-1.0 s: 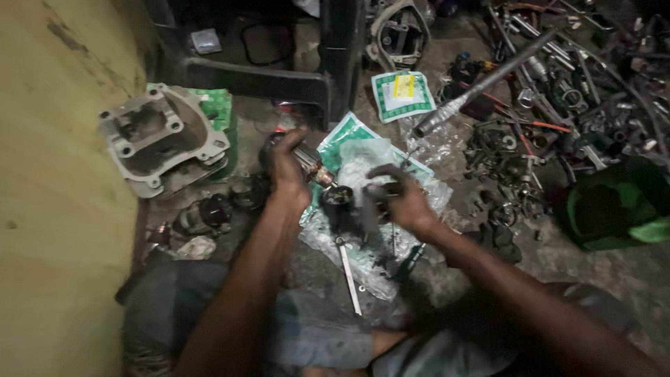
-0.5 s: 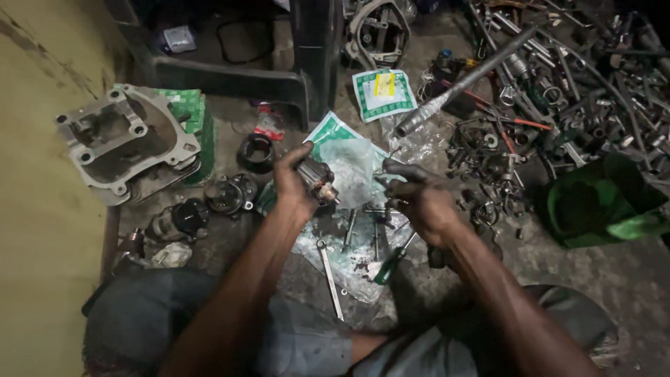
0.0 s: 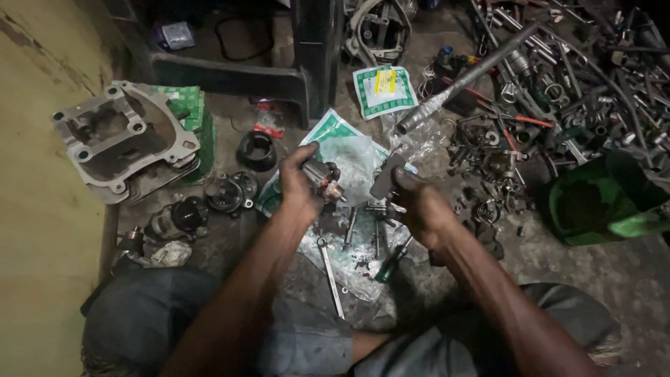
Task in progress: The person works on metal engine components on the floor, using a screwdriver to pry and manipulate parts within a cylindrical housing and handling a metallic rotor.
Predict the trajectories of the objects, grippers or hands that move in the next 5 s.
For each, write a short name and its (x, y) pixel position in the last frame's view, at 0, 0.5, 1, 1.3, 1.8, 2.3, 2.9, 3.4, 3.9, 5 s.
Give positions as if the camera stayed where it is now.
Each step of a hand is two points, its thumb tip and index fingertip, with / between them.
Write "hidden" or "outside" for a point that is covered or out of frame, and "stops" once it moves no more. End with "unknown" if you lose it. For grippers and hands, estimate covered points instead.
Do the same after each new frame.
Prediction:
metal rotor with copper commutator: (320, 178) (325, 174) (322, 176) (330, 177) (331, 174) (326, 178) (327, 180) (330, 179) (332, 176) (337, 176)
dark piece of sandpaper: (388, 176) (357, 198) (347, 202) (377, 182) (372, 185) (384, 188) (349, 207) (385, 190) (359, 200) (378, 187)
left hand: (314, 146)/(323, 150) (326, 147)/(326, 150) (327, 150)/(327, 151) (334, 147)/(331, 148) (336, 145)/(325, 151) (305, 140)/(326, 150) (324, 144)/(323, 151) (328, 141)/(326, 149) (330, 143)/(327, 150) (335, 146)/(337, 147)
right hand: (402, 177)/(389, 178) (357, 214)/(347, 199) (370, 215)/(357, 207) (379, 201)/(361, 189) (373, 203)/(357, 204) (396, 174)/(392, 171) (362, 215)/(344, 205) (376, 196)/(375, 176) (376, 218)/(353, 208) (389, 210)/(361, 199)

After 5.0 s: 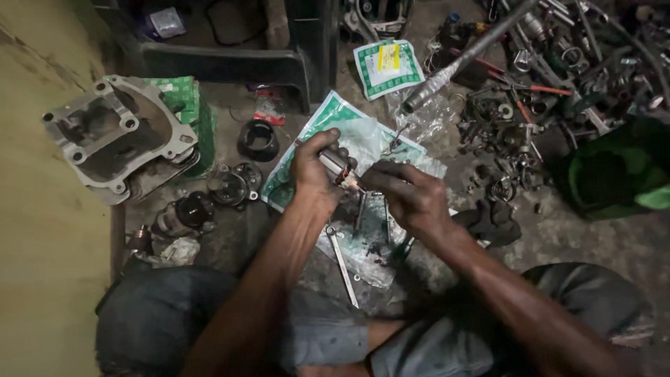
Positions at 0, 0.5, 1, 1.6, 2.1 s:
metal rotor with copper commutator: (335, 165) (333, 166) (331, 168) (330, 164) (348, 170)
dark piece of sandpaper: (379, 175) (363, 192) (368, 192) (403, 179) (386, 183)
left hand: (331, 134)/(334, 135) (330, 134)/(331, 137) (329, 136)/(327, 141) (324, 129)/(329, 135) (357, 141)/(348, 135)
right hand: (391, 199)/(361, 189) (389, 195)/(365, 189) (391, 206)/(361, 198) (405, 155)/(397, 164) (384, 171)/(386, 182)

